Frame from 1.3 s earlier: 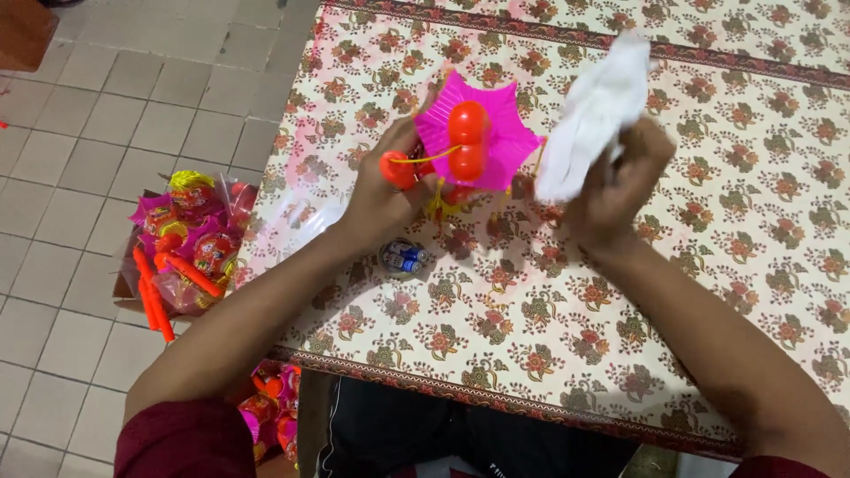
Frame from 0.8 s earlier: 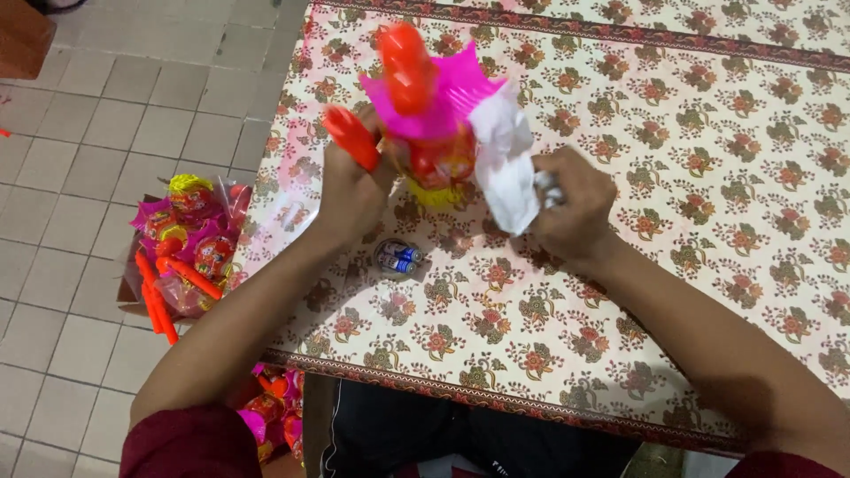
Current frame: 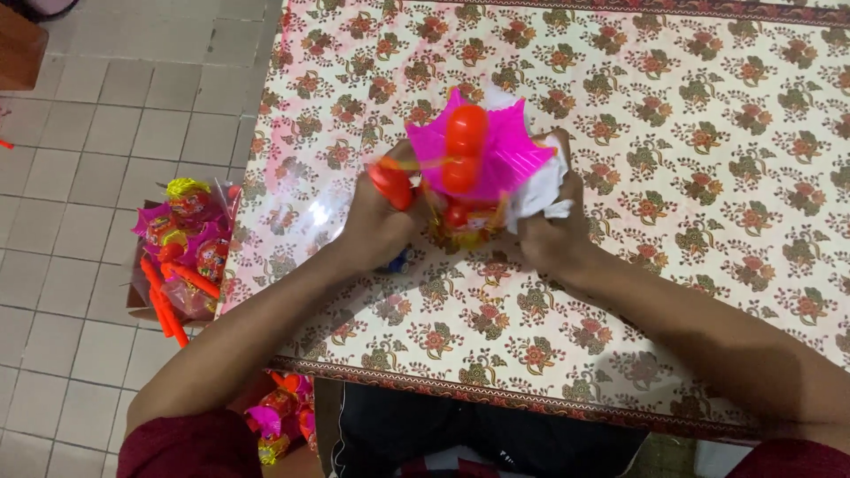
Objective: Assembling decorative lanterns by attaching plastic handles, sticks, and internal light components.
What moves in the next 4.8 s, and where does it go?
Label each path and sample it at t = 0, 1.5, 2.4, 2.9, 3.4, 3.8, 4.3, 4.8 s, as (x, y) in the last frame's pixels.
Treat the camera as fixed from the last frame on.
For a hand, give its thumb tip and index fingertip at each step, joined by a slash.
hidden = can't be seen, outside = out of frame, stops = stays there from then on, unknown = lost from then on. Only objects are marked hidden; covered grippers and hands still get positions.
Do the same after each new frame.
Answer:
red lantern with pink roof: (470, 173) (461, 158) (462, 129) (457, 126) (445, 120) (410, 102) (154, 251) (177, 253)
white cloth: (538, 179) (525, 106) stops
left hand: (451, 196)/(459, 168) (409, 159)/(405, 120) (432, 187)/(436, 154) (412, 170)/(373, 88) (403, 172)/(416, 175) (314, 208)/(318, 122) (32, 360)/(99, 336) (112, 292)/(111, 288)
right hand: (511, 195)/(495, 198) (480, 219)/(490, 138) (486, 193)/(513, 150) (493, 201)/(503, 162) (479, 188)/(485, 145) (402, 182)/(413, 111) (64, 329)/(49, 284) (124, 268)/(141, 257)

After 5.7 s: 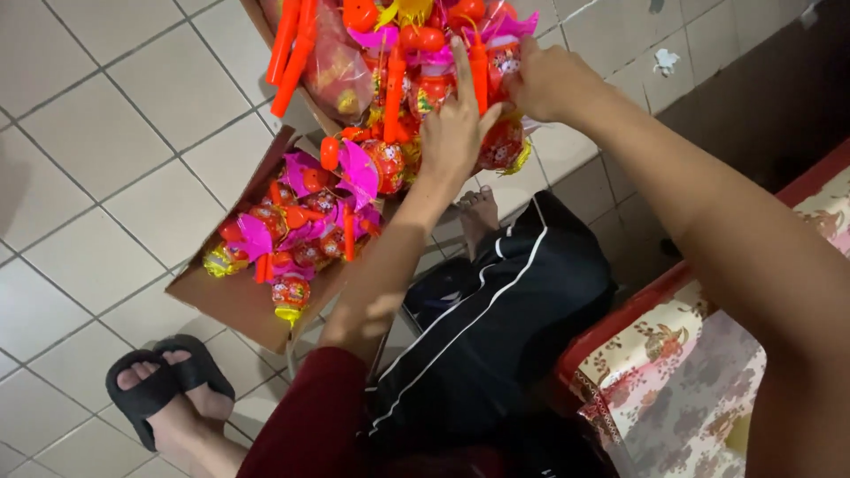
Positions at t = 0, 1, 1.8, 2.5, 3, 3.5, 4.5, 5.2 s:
red lantern with pink roof: (498, 64) (543, 81) stops
red lantern with pink roof: (239, 248) (239, 248) (245, 260) (173, 340) (434, 356) outside outside outside
red lantern with pink roof: (308, 179) (308, 179) (305, 184) (220, 209) (637, 332) outside outside outside
left hand: (505, 108)/(459, 51) (271, 245)/(241, 214) (267, 258)/(257, 243) outside/(17, 361) outside/(561, 426) outside outside outside
right hand: (509, 77)/(520, 38) (307, 217)/(311, 220) (311, 195)/(298, 185) (229, 179)/(232, 149) unknown

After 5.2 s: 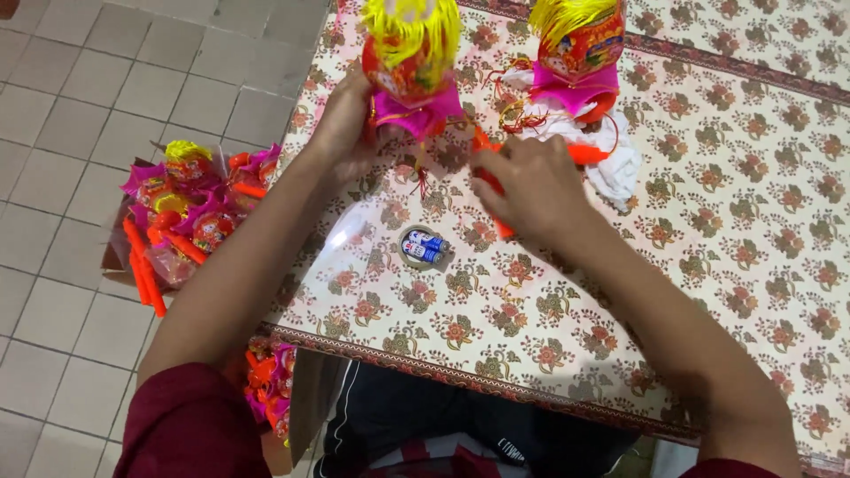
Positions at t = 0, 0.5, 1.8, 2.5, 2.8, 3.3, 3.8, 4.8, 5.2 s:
red lantern with pink roof: (412, 64) (429, 64) (421, 89) stops
orange plastic handle tube: (497, 206) (533, 197) (528, 211) (533, 196) (539, 197) (531, 192) (532, 193) (558, 198) (505, 228)
orange handle cap: (481, 143) (494, 188) (494, 206) (489, 191) (491, 178) (485, 172) (483, 174) (472, 158) (450, 164)
left hand: (384, 76)/(401, 75) (384, 59)/(411, 91) (497, 204)/(506, 193) (505, 205)/(507, 185) (502, 192)/(501, 172) (493, 180)/(489, 170) (496, 176)/(481, 175) (474, 164)/(486, 159) (511, 247)/(519, 209)
right hand: (471, 180)/(471, 161) (527, 204)/(514, 182) (525, 215)/(509, 199) (555, 195)/(533, 185) (533, 209)/(554, 191) (534, 208)/(550, 199) (522, 202)/(533, 184) (546, 206)/(555, 196) (521, 250)/(517, 226)

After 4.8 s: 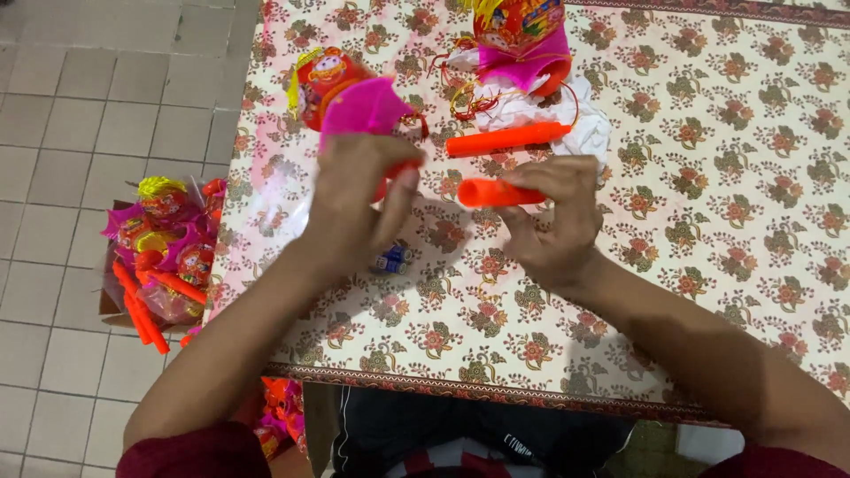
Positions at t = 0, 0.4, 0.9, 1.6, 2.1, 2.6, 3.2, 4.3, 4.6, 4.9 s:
orange plastic handle tube: (505, 194) (450, 237) (361, 170) (423, 195) (437, 200) (444, 209) (426, 204) (430, 201) (440, 216) (452, 228)
orange handle cap: (402, 166) (377, 176) (342, 191) (382, 177) hidden hidden hidden hidden hidden hidden
blue and white battery: (390, 252) (390, 252) (390, 252) (421, 253) (496, 208) (477, 241) hidden hidden hidden hidden
blue and white battery: (386, 264) (386, 264) (386, 264) (386, 264) (386, 264) (386, 264) (386, 264) (474, 236) (466, 234) (452, 228)
left hand: (411, 169)/(424, 162) (465, 253)/(470, 209) (379, 167)/(386, 150) (440, 212)/(429, 173) (462, 236)/(435, 185) (459, 198)/(449, 190) (463, 222)/(436, 186) (449, 192)/(439, 181) (462, 216)/(451, 197) (464, 247)/(467, 213)
right hand: (499, 201)/(508, 188) (476, 255)/(471, 227) (517, 191)/(496, 203) (417, 283)/(414, 270) (512, 216)/(532, 213) (477, 244)/(513, 253) (411, 284)/(387, 282) (491, 253)/(497, 246) (460, 243)/(471, 213) (449, 245)/(475, 201)

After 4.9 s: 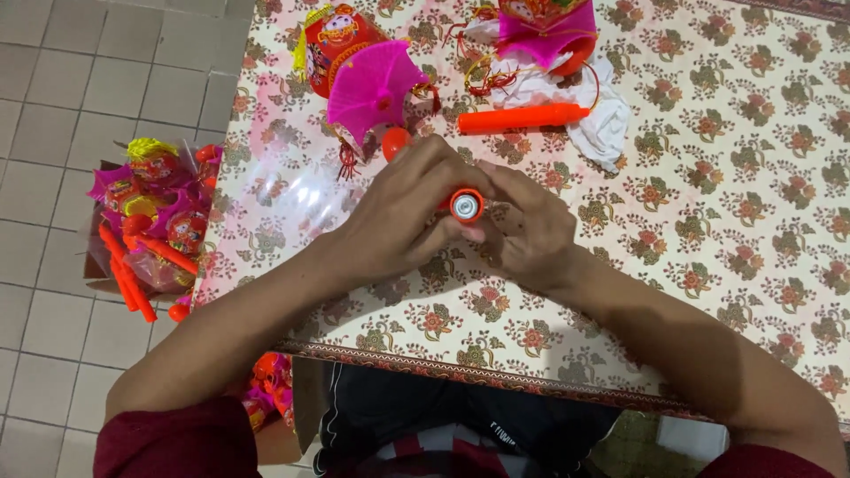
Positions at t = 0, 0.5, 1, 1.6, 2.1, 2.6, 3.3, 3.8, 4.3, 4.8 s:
orange plastic handle tube: (465, 206) (515, 157) (514, 158) (518, 176) (522, 174) (516, 178) (521, 181) (511, 165) (500, 158) (491, 169)
orange handle cap: hidden (425, 148) (433, 156) (453, 170) (445, 161) (441, 158) (455, 170) (432, 153) (429, 149) (439, 162)
blue and white battery: (465, 206) (518, 146) hidden hidden hidden hidden hidden hidden hidden hidden
left hand: (479, 225)/(482, 190) (448, 166)/(429, 118) (447, 175)/(446, 138) (458, 175)/(451, 172) (455, 175)/(453, 156) (457, 175)/(451, 158) (458, 183)/(460, 168) (447, 167)/(445, 141) (442, 160)/(440, 136) (442, 171)/(452, 151)
right hand: (459, 224)/(489, 179) (513, 174)/(513, 151) (526, 156)/(518, 143) (569, 165)/(548, 162) (532, 187)/(549, 166) (525, 191)/(561, 177) (563, 164)/(573, 158) (518, 182)/(535, 159) (509, 180)/(523, 140) (511, 184)/(490, 150)

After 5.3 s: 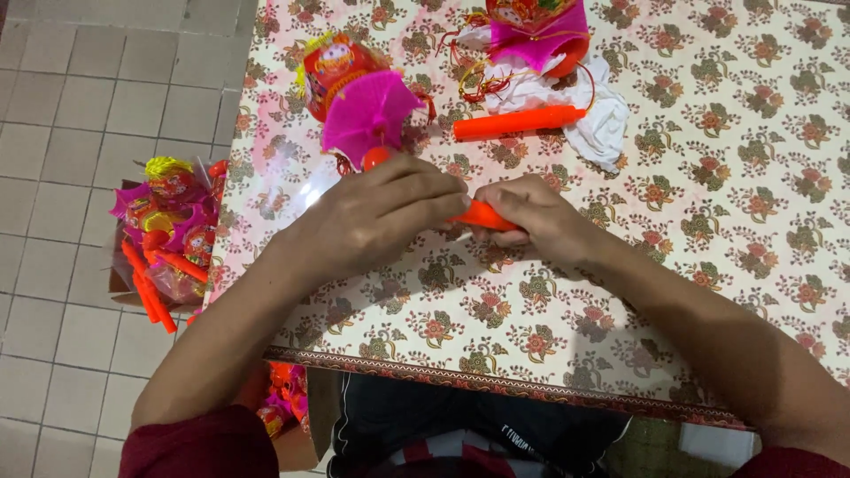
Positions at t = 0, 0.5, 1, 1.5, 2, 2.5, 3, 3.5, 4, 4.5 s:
red lantern with pink roof: (351, 86) (356, 94) (392, 112) (426, 140) (434, 147) (435, 147) (435, 149) (334, 70) (346, 57) (346, 57)
orange plastic handle tube: (489, 216) (519, 165) (515, 154) (523, 144) (537, 147) (534, 148) (532, 149) (518, 145) (499, 176) (480, 196)
orange handle cap: (462, 140) (496, 110) (502, 89) (511, 98) (528, 100) (524, 97) (524, 107) (478, 120) (459, 166) hidden
left hand: (445, 214)/(461, 198) (320, 141)/(348, 27) (362, 96)/(379, 105) (394, 116)/(383, 158) (400, 128)/(427, 147) (405, 127)/(425, 151) (420, 126)/(422, 128) (347, 117)/(309, 15) (470, 190)/(465, 127) (455, 180)/(454, 174)
right hand: (488, 194)/(479, 237) (521, 147)/(505, 154) (523, 147)/(497, 127) (527, 147)/(496, 139) (544, 132)/(512, 150) (541, 143)/(506, 140) (539, 140)/(509, 146) (521, 146)/(510, 123) (506, 167)/(488, 164) (470, 201)/(480, 183)

